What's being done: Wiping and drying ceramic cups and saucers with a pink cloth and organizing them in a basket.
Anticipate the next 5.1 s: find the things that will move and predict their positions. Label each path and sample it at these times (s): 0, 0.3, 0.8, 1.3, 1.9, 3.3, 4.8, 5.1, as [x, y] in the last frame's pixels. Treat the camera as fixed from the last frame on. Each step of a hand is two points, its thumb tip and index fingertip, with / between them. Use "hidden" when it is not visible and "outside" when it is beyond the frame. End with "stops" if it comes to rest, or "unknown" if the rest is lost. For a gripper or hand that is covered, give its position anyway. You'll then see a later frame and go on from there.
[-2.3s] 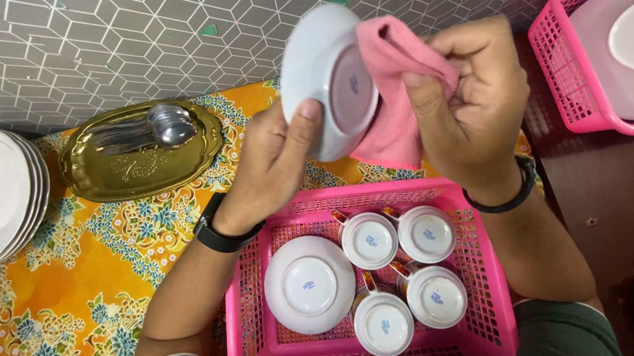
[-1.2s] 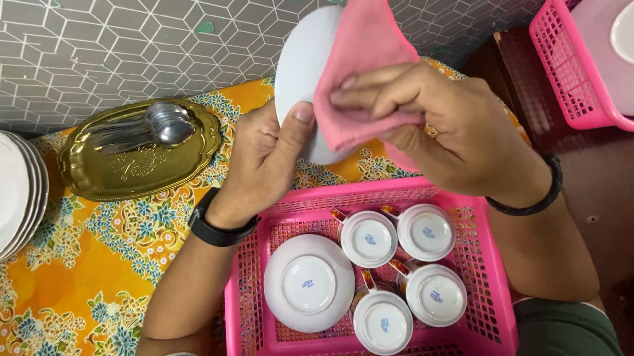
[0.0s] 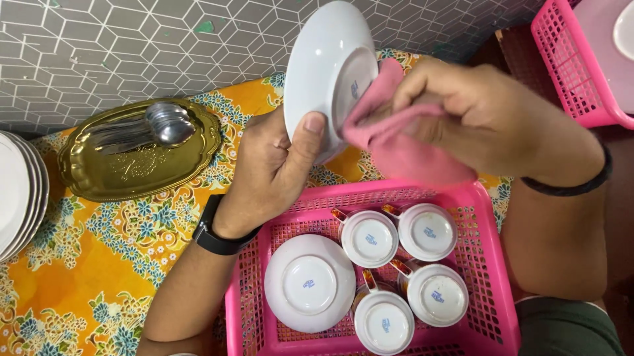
white saucer with orange flowers: [330, 81] [336, 103] [351, 120] [345, 128] [328, 79] [334, 92] [322, 71] [325, 77]
pink cloth: [401, 133] [397, 114] [399, 118] [376, 105] [413, 95] [383, 97] [363, 109] [347, 116]
left hand: [317, 122]/[317, 143] [327, 132]/[315, 157] [342, 148]/[323, 171] [339, 152]/[330, 166] [321, 131]/[319, 97] [333, 135]/[336, 107] [291, 101]/[313, 90] [294, 100]/[314, 96]
right hand: [411, 130]/[409, 116] [409, 123]/[412, 101] [393, 107]/[388, 103] [385, 116]/[370, 115] [431, 50]/[433, 16] [382, 75]/[419, 63] [369, 123]/[354, 106] [367, 131]/[335, 119]

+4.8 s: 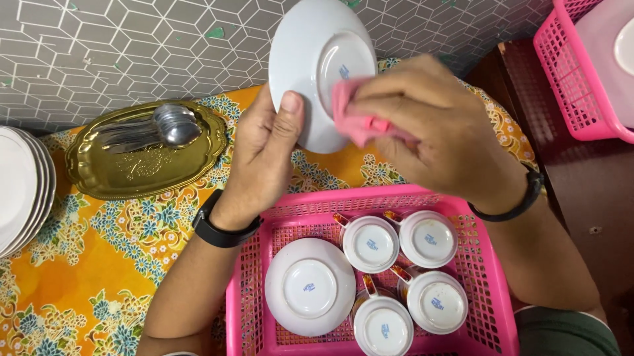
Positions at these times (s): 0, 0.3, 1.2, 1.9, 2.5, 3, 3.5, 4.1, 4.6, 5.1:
white saucer with orange flowers: [323, 75] [326, 81] [346, 92] [350, 97] [338, 96] [340, 79] [338, 87] [287, 52] [329, 80] [313, 69]
pink cloth: [363, 112] [347, 118] [382, 61] [381, 51] [380, 58] [379, 61] [368, 75] [363, 74] [393, 48] [397, 57]
left hand: [293, 103]/[315, 94] [296, 102]/[316, 100] [343, 134]/[350, 121] [343, 140]/[352, 121] [339, 140]/[344, 115] [340, 148]/[329, 77] [316, 156]/[327, 83] [240, 81]/[251, 39] [274, 99]/[283, 51] [272, 103]/[266, 50]
right hand: [368, 126]/[354, 109] [367, 133]/[335, 121] [389, 78]/[375, 53] [379, 92]/[378, 38] [378, 107]/[361, 75] [371, 110]/[357, 77] [355, 133]/[332, 117] [364, 114]/[335, 95] [391, 75]/[386, 34] [404, 72]/[399, 41]

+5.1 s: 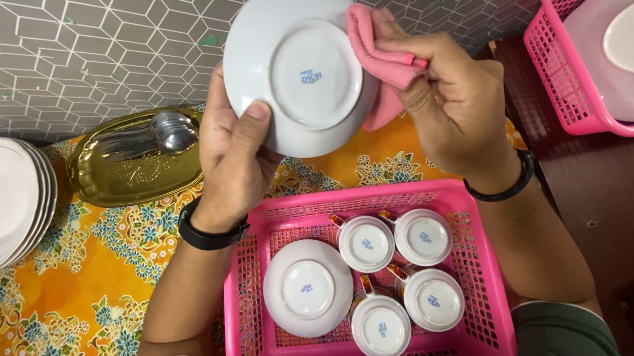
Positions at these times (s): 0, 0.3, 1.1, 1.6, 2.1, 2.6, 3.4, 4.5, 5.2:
white saucer with orange flowers: [302, 74] [300, 77] [336, 111] [328, 96] [325, 90] [296, 103] [338, 143] [298, 101] [304, 121]
pink cloth: [382, 61] [377, 57] [368, 81] [407, 79] [398, 98] [381, 102] [366, 111] [295, 132] [306, 137]
left hand: [263, 109]/[256, 56] [251, 107]/[252, 54] [315, 134]/[317, 82] [285, 125]/[287, 67] [258, 90]/[307, 65] [252, 92]/[282, 71] [298, 139]/[338, 92] [217, 94]/[282, 110] [229, 102]/[287, 84]
right hand: [389, 76]/[385, 46] [383, 89]/[375, 60] [363, 125]/[342, 111] [409, 56]/[410, 43] [399, 112]/[413, 81] [396, 116]/[398, 95] [380, 115]/[363, 97] [281, 164]/[263, 143] [306, 152]/[315, 163]

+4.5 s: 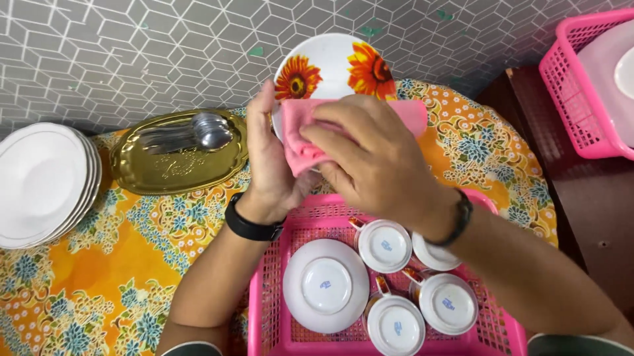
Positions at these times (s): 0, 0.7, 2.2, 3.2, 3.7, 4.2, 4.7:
white saucer with orange flowers: [334, 101] [336, 120] [309, 117] [305, 114] [325, 117] [327, 115] [330, 132]
pink cloth: [332, 127] [340, 133] [322, 160] [324, 154] [341, 123] [327, 149] [332, 130]
left hand: [263, 90]/[319, 108] [272, 98]/[323, 86] [241, 109]/[263, 98] [239, 114]/[259, 101] [277, 100]/[316, 86] [264, 94]/[319, 82] [282, 96]/[318, 93]
right hand: [315, 155]/[303, 134] [338, 146]/[347, 156] [333, 168]/[339, 172] [330, 158]/[332, 155] [337, 136]/[340, 128] [319, 161]/[300, 148] [338, 144]/[318, 138]

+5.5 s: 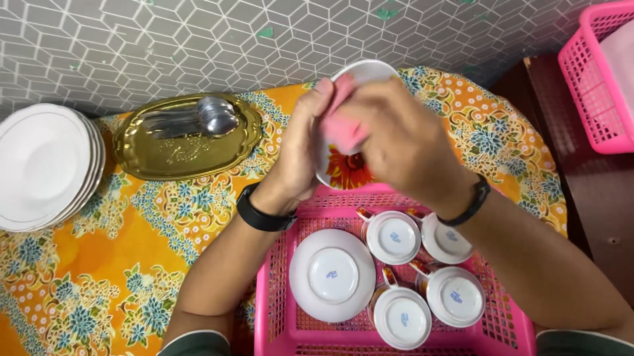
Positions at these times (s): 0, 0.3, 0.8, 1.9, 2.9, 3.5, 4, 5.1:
white saucer with orange flowers: [357, 125] [356, 125] [353, 119] [329, 100] [291, 91] [322, 104] [319, 102] [359, 127]
pink cloth: [344, 119] [353, 107] [335, 129] [377, 77] [339, 109] [345, 106] [345, 115] [387, 95]
left hand: [317, 89]/[355, 93] [322, 89]/[363, 85] [298, 89]/[346, 89] [286, 113]/[331, 37] [225, 100]/[261, 65] [266, 83]/[316, 87] [262, 80]/[312, 68] [310, 83]/[357, 96]
right hand: [369, 121]/[343, 105] [367, 115]/[347, 99] [355, 117]/[330, 113] [352, 128]/[340, 118] [352, 152]/[319, 137] [349, 146]/[322, 119] [359, 150]/[326, 132] [385, 143]/[359, 113]

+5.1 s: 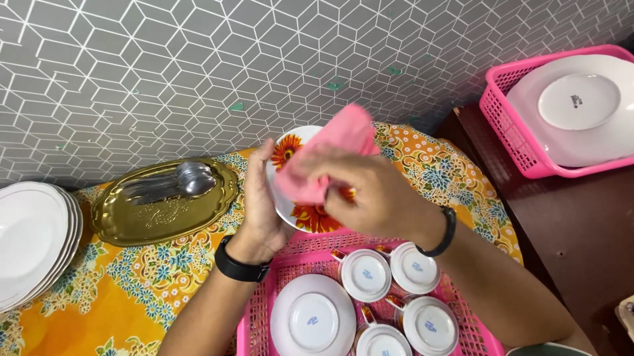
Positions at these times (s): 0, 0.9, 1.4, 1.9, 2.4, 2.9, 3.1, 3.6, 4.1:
white saucer with orange flowers: [312, 179] [326, 196] [336, 197] [329, 192] [331, 189] [334, 212] [341, 213] [342, 204] [334, 188]
pink cloth: [327, 154] [344, 175] [341, 220] [341, 220] [354, 180] [356, 195] [355, 197] [365, 200] [349, 195]
left hand: [264, 147]/[308, 152] [286, 150]/[330, 160] [304, 161]/[347, 154] [287, 155]/[337, 155] [295, 155]/[343, 159] [307, 163]/[351, 170] [311, 164]/[349, 175] [315, 170]/[348, 162] [297, 154]/[343, 152]
right hand: [331, 193]/[305, 171] [354, 194]/[339, 176] [357, 226]/[343, 217] [360, 222]/[340, 210] [363, 198]/[349, 177] [360, 200]/[347, 182] [360, 199]/[347, 181] [362, 196]/[352, 179] [357, 197]/[341, 176]

